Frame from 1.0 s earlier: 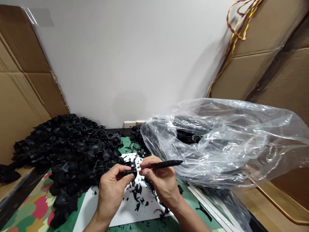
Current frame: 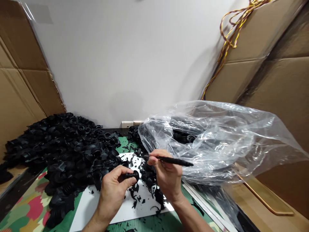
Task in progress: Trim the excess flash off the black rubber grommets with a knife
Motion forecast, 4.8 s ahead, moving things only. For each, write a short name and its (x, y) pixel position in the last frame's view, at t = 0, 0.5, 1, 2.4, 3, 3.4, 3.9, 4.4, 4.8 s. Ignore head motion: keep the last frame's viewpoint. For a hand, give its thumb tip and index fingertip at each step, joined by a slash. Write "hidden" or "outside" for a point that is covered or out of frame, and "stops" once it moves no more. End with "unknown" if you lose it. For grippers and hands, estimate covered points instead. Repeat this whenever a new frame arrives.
black-handled trimming knife: (171, 160) (157, 161) (153, 165) (133, 161) (136, 155) (155, 148) (186, 121) (198, 121) (148, 166)
black rubber grommet: (132, 176) (130, 173) (127, 175) (126, 168) (128, 162) (144, 148) hidden hidden hidden
left hand: (135, 177)/(134, 175) (135, 175)/(133, 173) (136, 175)/(134, 174) (133, 171)/(127, 165) (133, 167)/(126, 157) (115, 155)/(111, 150) (111, 154)/(113, 151) (127, 161)/(125, 165) (121, 155)/(120, 159)
right hand: (153, 156)/(150, 158) (139, 167)/(139, 166) (137, 169)/(136, 169) (131, 166)/(134, 173) (133, 161)/(139, 167) (154, 149)/(150, 151) (186, 128)/(187, 128) (194, 126)/(194, 129) (155, 169)/(152, 170)

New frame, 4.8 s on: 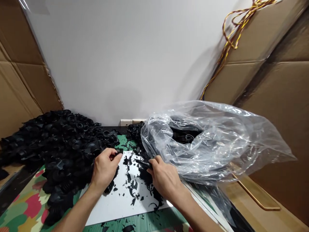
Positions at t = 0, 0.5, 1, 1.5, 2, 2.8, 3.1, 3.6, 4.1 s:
black-handled trimming knife: (146, 164) (150, 150) (146, 153) (162, 143) (164, 149) (152, 162) (155, 151) (158, 160) (152, 155)
black rubber grommet: hidden (139, 160) (131, 160) (126, 160) (126, 160) (128, 161) (127, 164) (126, 162) (124, 159)
left hand: (120, 154)/(119, 157) (128, 157)/(131, 157) (133, 155)/(129, 161) (136, 164)/(129, 167) (132, 157)/(131, 165) (134, 159)/(132, 166) (132, 160)/(128, 171) (129, 157)/(128, 160) (126, 157)/(123, 162)
right hand: (153, 167)/(150, 168) (142, 159)/(144, 160) (137, 156)/(137, 158) (152, 146)/(149, 147) (150, 150)/(148, 156) (139, 161)/(136, 164) (149, 150)/(146, 153) (141, 160)/(139, 161) (144, 155)/(142, 160)

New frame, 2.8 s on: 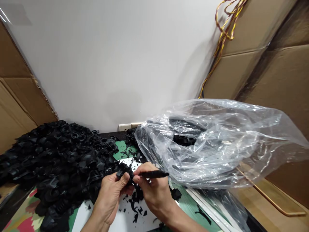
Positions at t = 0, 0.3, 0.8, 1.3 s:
black-handled trimming knife: (153, 174) (155, 159) (158, 171) (152, 164)
left hand: (132, 172)/(131, 178) (129, 174)/(126, 186) (127, 169)/(127, 172) (121, 172)/(120, 176)
right hand: (137, 174)/(134, 177) (148, 158)/(146, 162) (139, 173)/(137, 174) (144, 165)/(142, 171)

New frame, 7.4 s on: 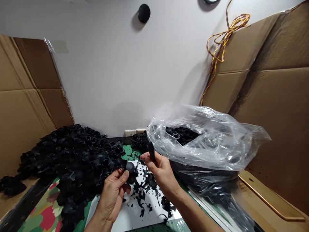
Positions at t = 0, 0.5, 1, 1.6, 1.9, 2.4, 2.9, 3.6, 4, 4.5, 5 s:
black-handled trimming knife: (152, 153) (161, 163) (162, 165) (168, 164) (162, 166) (160, 168) (155, 184) (162, 168) (160, 174) (168, 157) (140, 172)
black rubber grommet: (128, 169) (131, 169) (133, 170) (134, 173) (134, 171) (134, 172) (134, 172) (134, 173) (134, 173) (134, 175) (132, 175)
left hand: (130, 170)/(129, 170) (134, 172)/(132, 171) (135, 174)/(133, 173) (136, 176)/(134, 174) (135, 174)/(134, 173) (136, 174)/(135, 171) (138, 177)/(136, 177) (137, 175)/(136, 174) (138, 177)/(136, 176) (136, 176)/(135, 177) (136, 175)/(133, 175)
right hand: (144, 157)/(141, 160) (146, 165)/(147, 166) (144, 169)/(145, 168) (150, 164)/(149, 166) (145, 169)/(145, 171) (144, 170)/(144, 171) (143, 173)/(140, 179) (146, 171)/(145, 172) (145, 174)/(143, 177) (154, 161)/(153, 164) (142, 176)/(141, 183)

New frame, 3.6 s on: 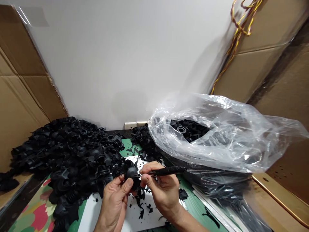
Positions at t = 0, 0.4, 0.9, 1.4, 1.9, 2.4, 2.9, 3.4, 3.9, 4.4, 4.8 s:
black-handled trimming knife: (164, 171) (162, 179) (172, 157) (138, 173) (137, 178) (139, 172) (149, 169) (157, 159) (152, 167) (145, 175) (143, 171)
black rubber grommet: (131, 174) (131, 174) (130, 176) (128, 176) (128, 179) (131, 175) (126, 171) (134, 172) (133, 174) (137, 179) (140, 183)
left hand: (134, 177)/(133, 175) (135, 179)/(134, 177) (133, 179)/(132, 178) (132, 178)/(130, 175) (135, 181)/(134, 175) (135, 180)/(133, 175) (125, 174)/(125, 172) (133, 181)/(129, 162) (141, 178)/(138, 167) (146, 180)/(141, 182) (147, 200)/(140, 198)
right hand: (144, 174)/(143, 175) (142, 178)/(140, 182) (154, 162)/(153, 165) (140, 177)/(139, 187) (142, 181)/(140, 186) (148, 173)/(144, 173) (136, 174)/(134, 169) (141, 171)/(144, 168) (141, 172)/(139, 170) (148, 175)/(147, 179) (149, 164)/(150, 171)

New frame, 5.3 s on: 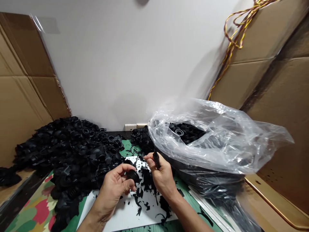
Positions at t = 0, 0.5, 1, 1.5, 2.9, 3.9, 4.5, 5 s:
black-handled trimming knife: (156, 160) (148, 171) (149, 175) (149, 169) (152, 163) (162, 155) (154, 163) (151, 158)
black rubber grommet: (132, 176) (127, 167) (133, 173) (135, 176) (126, 170) stops
left hand: (137, 179)/(134, 170) (123, 163)/(126, 165) (131, 166)/(134, 169) (139, 174)/(135, 172) (124, 166)/(127, 162) (123, 166)/(126, 163) (126, 166)/(129, 166) (126, 167)/(128, 167)
right hand: (148, 158)/(145, 161) (137, 173)/(135, 169) (138, 170)/(134, 171) (140, 167)/(142, 177) (142, 163)/(140, 168) (153, 152)/(151, 162) (146, 160)/(145, 168) (145, 160)/(144, 167)

